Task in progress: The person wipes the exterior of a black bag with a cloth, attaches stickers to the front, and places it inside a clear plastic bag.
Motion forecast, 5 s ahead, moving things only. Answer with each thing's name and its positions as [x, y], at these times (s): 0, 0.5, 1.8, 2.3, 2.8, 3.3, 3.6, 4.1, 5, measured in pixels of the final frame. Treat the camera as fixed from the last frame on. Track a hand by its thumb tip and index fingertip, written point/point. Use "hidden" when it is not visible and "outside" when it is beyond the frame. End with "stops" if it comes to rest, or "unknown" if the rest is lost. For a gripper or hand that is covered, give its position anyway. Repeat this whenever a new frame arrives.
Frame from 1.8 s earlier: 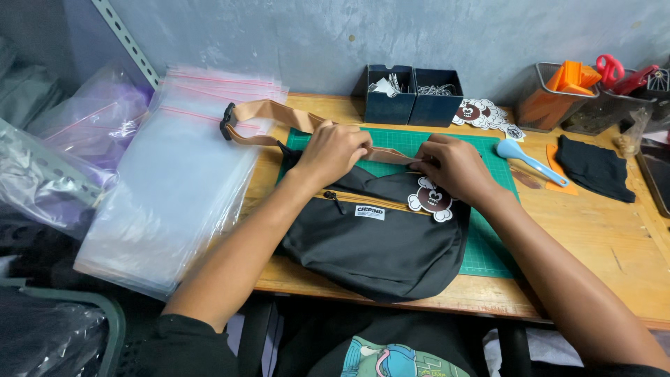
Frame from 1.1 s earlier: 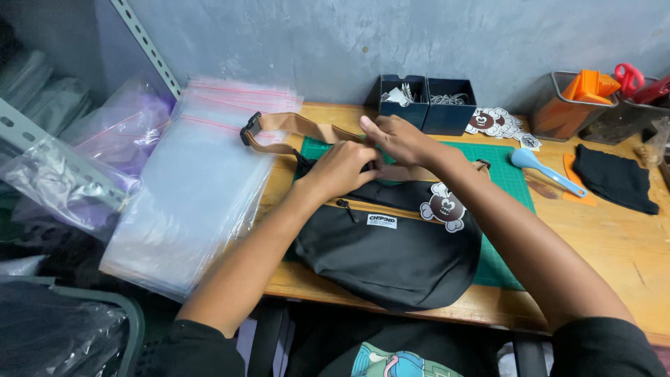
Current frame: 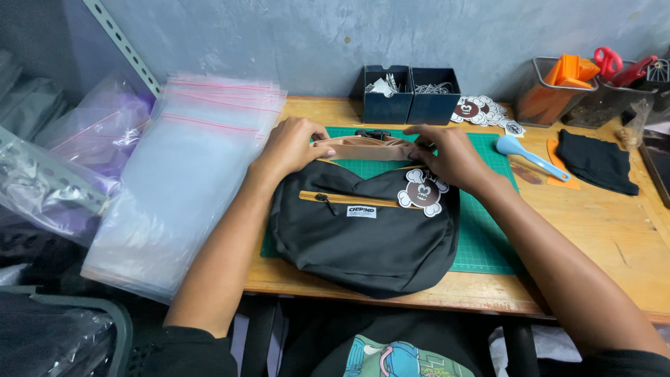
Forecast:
black bag with tan zipper: [363, 225] [363, 227] [374, 220] [371, 216] [373, 217] [370, 206] [372, 208] [375, 200] [374, 195]
left hand: [328, 152]/[326, 145] [328, 151]/[321, 142] [366, 142]/[359, 137] [359, 142]/[352, 136] [360, 158]/[341, 164] [351, 136]/[336, 145] [324, 147]/[316, 152] [323, 115]/[335, 123] [327, 122]/[320, 134]
right hand: [414, 155]/[406, 134] [374, 153]/[370, 132] [382, 167]/[389, 172] [387, 177]/[411, 187] [383, 179]/[407, 193] [389, 159]/[407, 172] [389, 155]/[401, 164] [415, 137]/[422, 150] [413, 138]/[426, 152]

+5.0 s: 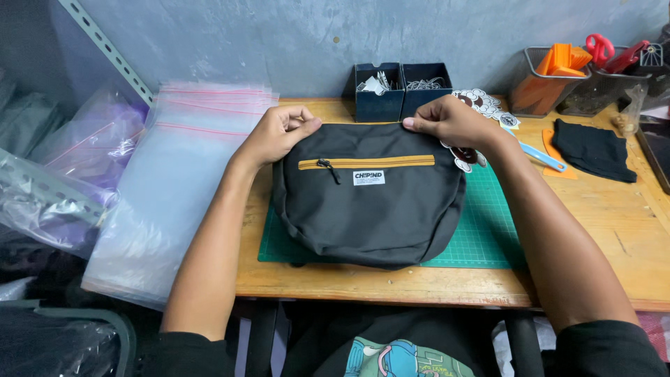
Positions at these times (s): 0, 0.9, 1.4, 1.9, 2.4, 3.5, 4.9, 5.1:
left hand: [318, 121]/[312, 134] [372, 182]/[359, 169] [383, 173]/[374, 143] [392, 239]/[380, 160] [393, 234]/[378, 159] [391, 208]/[390, 163] [387, 200]/[377, 149] [346, 171]/[356, 142]
right hand: [405, 134]/[418, 148] [367, 181]/[380, 154] [383, 168]/[392, 140] [368, 192]/[386, 155] [420, 150]/[414, 148] [418, 153]/[412, 124] [411, 164]/[407, 150] [419, 159]/[407, 154]

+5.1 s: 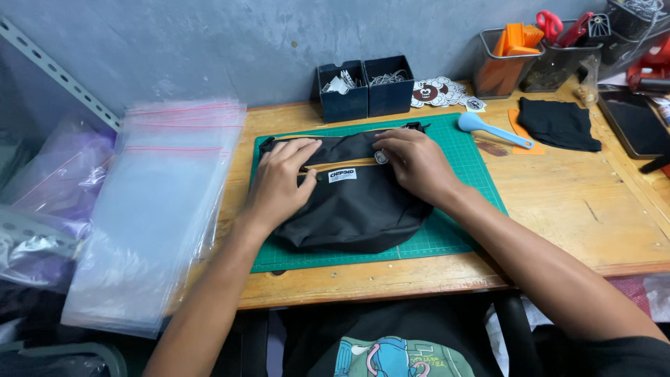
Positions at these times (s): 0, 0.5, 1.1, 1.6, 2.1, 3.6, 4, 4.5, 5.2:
black bag with tan zipper: [345, 190] [345, 189] [345, 189] [347, 189] [344, 190] [372, 199] stops
clear plastic zip bag: hidden hidden hidden hidden [158, 234] [271, 116] [263, 117] [220, 136] [220, 139]
left hand: [315, 174]/[322, 144] [305, 177]/[309, 171] [284, 174]/[279, 175] [218, 167]/[210, 162] [209, 167]/[208, 164] [318, 166]/[302, 152] [276, 144]/[276, 143] [255, 145]/[251, 131] [268, 167]/[270, 136]
right hand: [386, 153]/[374, 149] [365, 173]/[362, 162] [362, 182]/[358, 167] [363, 183]/[358, 166] [297, 192]/[288, 174] [313, 149]/[317, 153] [317, 154]/[324, 160] [332, 143]/[338, 134] [348, 140]/[358, 148]

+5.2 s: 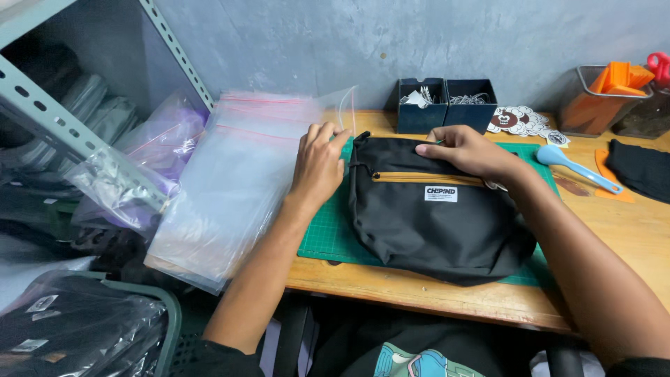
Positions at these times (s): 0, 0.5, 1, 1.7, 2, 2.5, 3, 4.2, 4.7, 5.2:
black bag with tan zipper: [440, 207] [443, 204] [444, 213] [426, 198] [423, 196] [418, 196] [409, 188] [404, 186] [400, 188] [396, 180]
clear plastic zip bag: [304, 131] [328, 131] [351, 144] [351, 126] [356, 126] [334, 159] [341, 161] stops
left hand: [339, 164]/[348, 135] [356, 161]/[378, 138] [370, 191]/[396, 148] [337, 186]/[331, 186] [334, 198]/[333, 199] [351, 212]/[348, 182] [342, 213]/[351, 194] [378, 209]/[383, 192] [365, 188]/[393, 155] [379, 176]/[399, 136]
right hand: [422, 151]/[430, 160] [419, 148]/[425, 148] [409, 155]/[404, 152] [413, 139]/[416, 143] [412, 140]/[414, 138] [404, 133]/[404, 123] [391, 145]/[394, 136] [459, 148]/[484, 130] [456, 176]/[475, 159] [442, 180]/[443, 161]

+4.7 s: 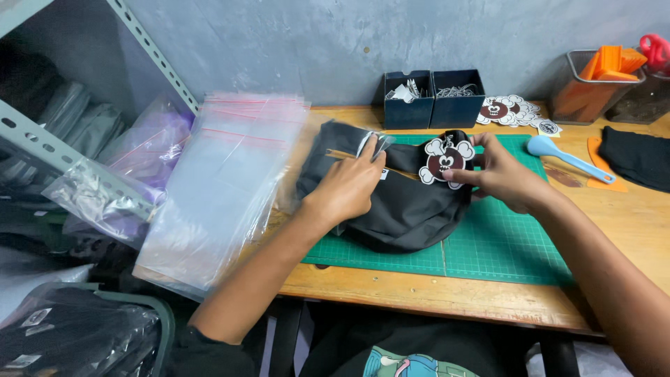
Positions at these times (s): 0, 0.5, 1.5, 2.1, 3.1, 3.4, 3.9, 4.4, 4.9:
black bag with tan zipper: [387, 186] [382, 179] [382, 164] [376, 156] [360, 157] [358, 156] [356, 153] stops
clear plastic zip bag: [330, 165] [329, 163] [340, 158] [353, 157] stops
left hand: [353, 187]/[380, 152] [365, 175]/[384, 133] [386, 168]/[411, 113] [400, 163]/[421, 105] [423, 197]/[445, 145] [411, 193]/[429, 131] [404, 187]/[429, 148] [408, 189]/[439, 143] [406, 186]/[438, 141]
right hand: [445, 172]/[464, 153] [431, 176]/[430, 157] [416, 171]/[410, 171] [403, 168]/[409, 158] [419, 160]/[408, 172] [416, 184]/[423, 200] [441, 164]/[457, 171] [441, 151]/[436, 154] [444, 140]/[450, 137]

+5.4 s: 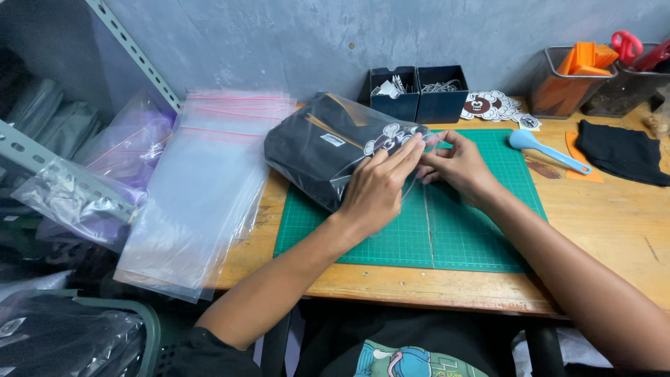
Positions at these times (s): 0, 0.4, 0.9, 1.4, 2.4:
black bag with tan zipper: [339, 151] [339, 150] [343, 153] [339, 160] [337, 166]
clear plastic zip bag: [344, 153] [346, 153] [350, 157] [348, 165] [349, 174]
left hand: [394, 182]/[424, 144] [391, 195]/[419, 169] [395, 219]/[410, 184] [369, 237]/[369, 243] [413, 225]/[423, 188]
right hand: [416, 155]/[426, 144] [429, 162]/[425, 150] [433, 157]/[431, 141] [426, 155]/[431, 156] [432, 152]/[428, 147]

